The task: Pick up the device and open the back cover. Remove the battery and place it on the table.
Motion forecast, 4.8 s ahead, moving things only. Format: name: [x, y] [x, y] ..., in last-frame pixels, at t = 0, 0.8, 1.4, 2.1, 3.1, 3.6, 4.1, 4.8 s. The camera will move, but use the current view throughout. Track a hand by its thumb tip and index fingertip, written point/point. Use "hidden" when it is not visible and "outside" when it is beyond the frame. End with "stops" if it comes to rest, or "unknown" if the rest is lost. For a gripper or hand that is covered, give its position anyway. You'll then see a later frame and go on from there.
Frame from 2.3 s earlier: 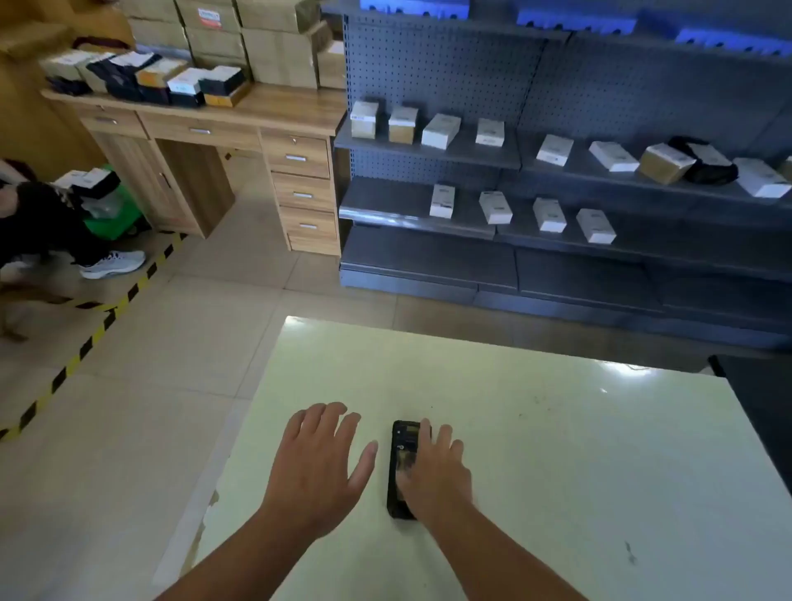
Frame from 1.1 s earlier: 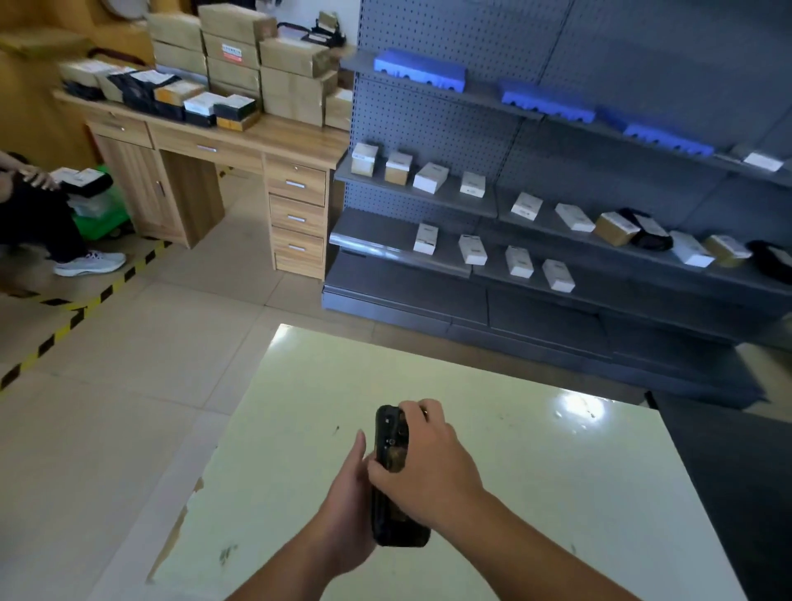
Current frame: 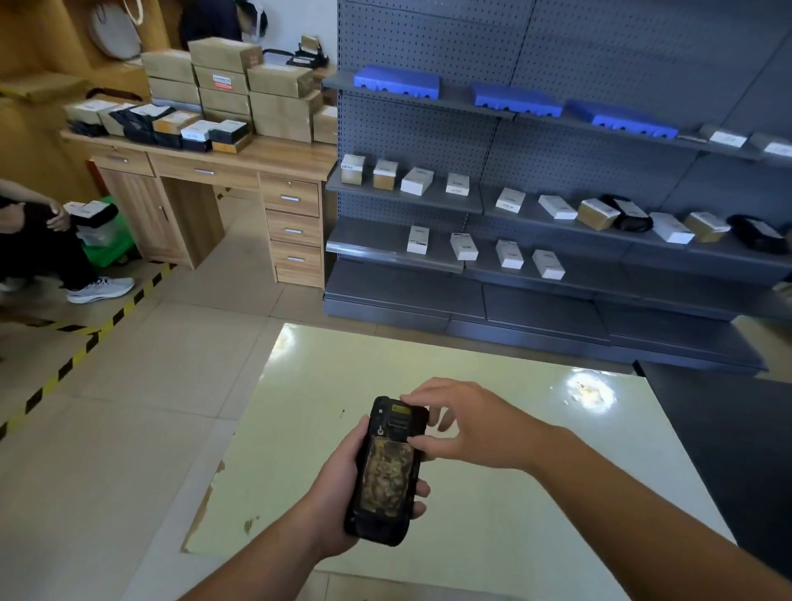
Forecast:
black handheld scanner device: [387, 471] [394, 471] [397, 473] [401, 426] [434, 425] [434, 442] [399, 419] [381, 441]
mottled brown back cover: [387, 477] [395, 478] [395, 476] [399, 438] [424, 438] [426, 454] [424, 426] [445, 446]
left hand: [380, 411]/[430, 437] [373, 418]/[422, 438] [374, 421]/[419, 439] [393, 384]/[415, 388] [418, 400]/[419, 353] [430, 413]/[426, 368] [378, 376]/[419, 384] [339, 411]/[356, 395]
right hand: [411, 435]/[395, 409] [404, 435]/[403, 428] [395, 440]/[399, 440] [413, 396]/[402, 379] [435, 399]/[429, 367] [437, 418]/[435, 394] [392, 425]/[416, 390] [443, 461]/[453, 440]

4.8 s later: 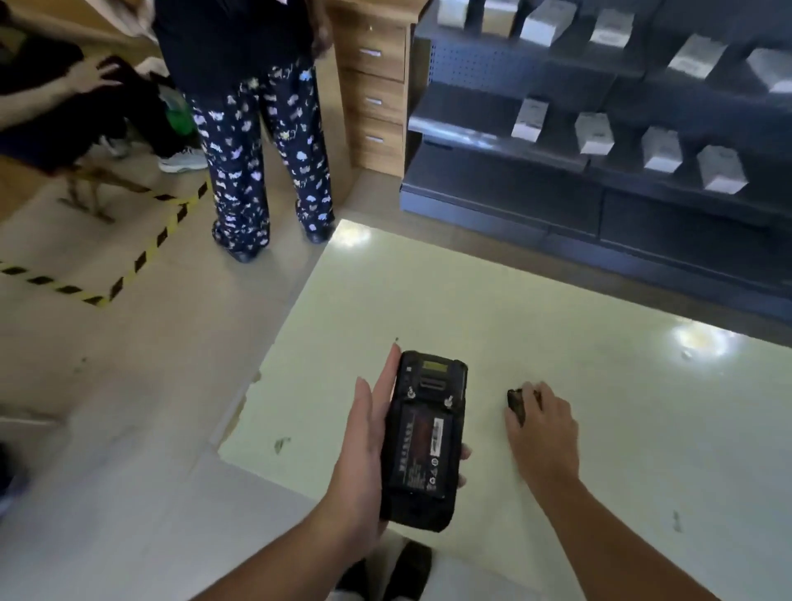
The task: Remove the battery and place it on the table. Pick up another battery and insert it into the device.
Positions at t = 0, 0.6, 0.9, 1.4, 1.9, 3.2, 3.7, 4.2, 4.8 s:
black handheld scanner device: [424, 440] [443, 439] [454, 436] [436, 407] [417, 381] [419, 394] stops
black rectangular battery: [421, 450] [442, 448] [458, 445] [456, 396] [426, 418] [706, 532] outside outside outside
left hand: [372, 374]/[403, 348] [391, 372]/[427, 346] [406, 367]/[442, 347] [408, 337]/[459, 342] [419, 344]/[408, 312] [585, 554]/[609, 508] outside outside outside
right hand: [511, 423]/[529, 401] [436, 507]/[442, 422] [450, 490]/[461, 402] [463, 375]/[443, 376] [413, 435]/[425, 386] [688, 533]/[729, 505] outside outside outside

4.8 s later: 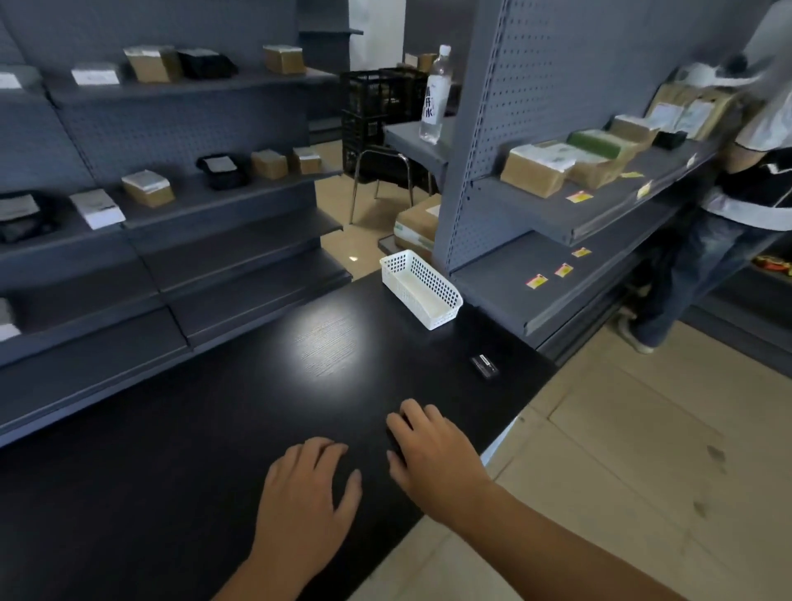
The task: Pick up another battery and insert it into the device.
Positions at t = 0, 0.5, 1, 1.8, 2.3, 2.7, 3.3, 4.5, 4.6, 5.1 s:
black rectangular battery: [395, 437] [455, 350] [451, 303] [430, 308] [430, 308] [430, 308] hidden hidden hidden hidden
black rectangular battery: [484, 366] [484, 366] [484, 366] [484, 366] [481, 364] [418, 344] [170, 577] hidden hidden hidden
left hand: [357, 477]/[350, 450] [418, 355]/[403, 348] [416, 322]/[398, 321] [404, 340]/[389, 342] [412, 379]/[395, 379] [386, 398]/[356, 390] outside unknown
right hand: [385, 448]/[387, 421] [455, 358]/[454, 344] [452, 308]/[453, 298] [451, 317]/[443, 302] [487, 374]/[465, 359] [422, 358]/[394, 341] outside/[122, 592] unknown

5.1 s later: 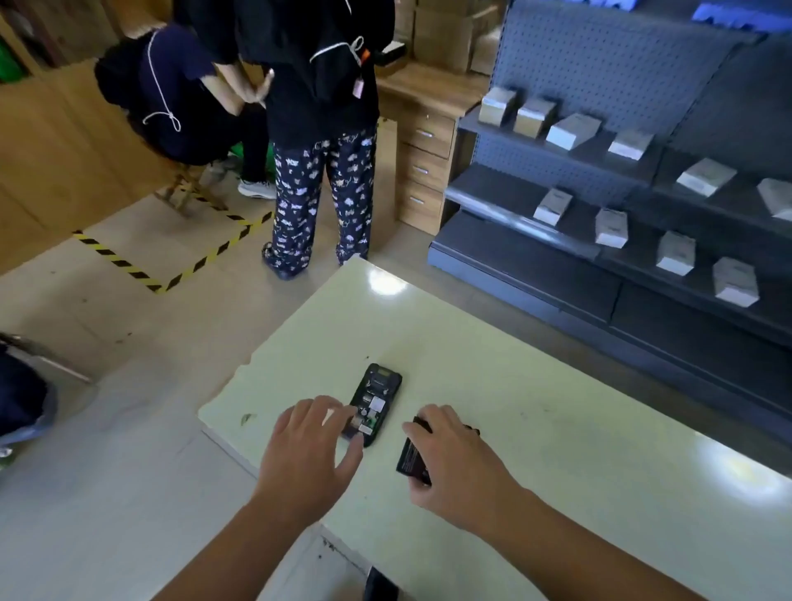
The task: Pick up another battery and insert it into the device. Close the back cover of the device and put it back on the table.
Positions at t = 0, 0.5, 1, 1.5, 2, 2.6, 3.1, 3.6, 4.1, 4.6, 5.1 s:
black handheld scanner device: [371, 404] [378, 393] [391, 402] [425, 399] [421, 397] [397, 410] [390, 405] [420, 381] [430, 377] [440, 380] [442, 377]
mottled brown back cover: [471, 434] [471, 434] hidden hidden hidden [460, 449] [472, 468] [428, 392] [437, 389] [452, 395] [450, 395]
black rectangular battery: [416, 454] [410, 438] [414, 408] [409, 401] [413, 393] [395, 406] [388, 401] [402, 375] hidden hidden hidden
left hand: [354, 437]/[350, 420] [393, 409]/[359, 382] [416, 408]/[400, 388] [410, 339]/[456, 379] [413, 342]/[461, 389] [383, 362]/[431, 401] [373, 359]/[420, 392] [402, 326]/[455, 361] [413, 313]/[469, 355] [435, 319]/[485, 359] [454, 326]/[495, 364]
right hand: [413, 469]/[408, 430] [409, 470]/[410, 438] [407, 442]/[406, 383] [389, 445]/[403, 395] [403, 418]/[419, 357] [438, 438]/[471, 404] [454, 472]/[475, 438] [427, 372]/[417, 335] [427, 380]/[428, 332] [440, 389]/[450, 340] [435, 388]/[444, 343]

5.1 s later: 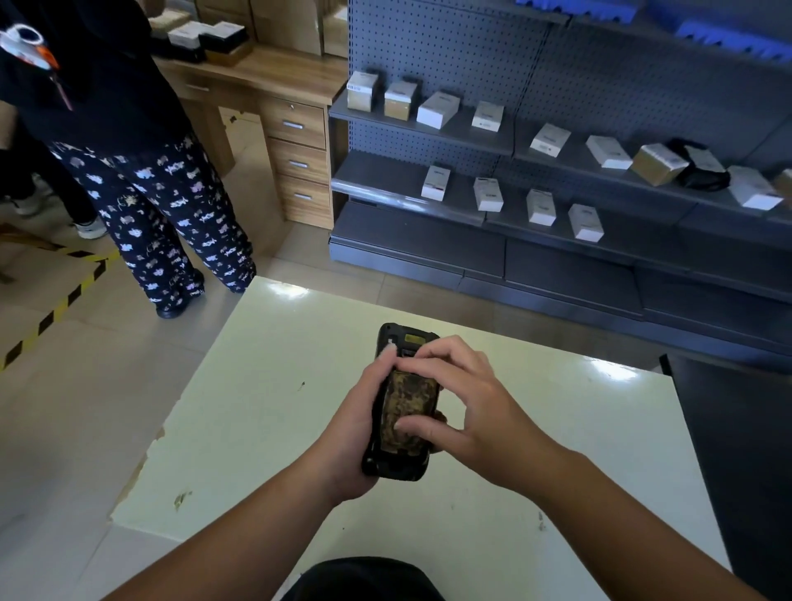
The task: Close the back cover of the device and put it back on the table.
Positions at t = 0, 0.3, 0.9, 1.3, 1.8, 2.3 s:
black handheld scanner device: [402, 401] [397, 403] [395, 416] [386, 423] [388, 431] [393, 440]
mottled brown back cover: [408, 410] [400, 414] [397, 428] [387, 435] [388, 441] [391, 429]
left hand: [402, 349]/[446, 371] [401, 366]/[420, 368] [391, 377]/[403, 379] [377, 386]/[395, 388] [372, 393]/[392, 408] [367, 384]/[417, 403]
right hand: [399, 416]/[394, 366] [393, 412]/[437, 339] [412, 384]/[394, 397] [412, 396]/[393, 407] [414, 407]/[415, 435] [369, 419]/[404, 368]

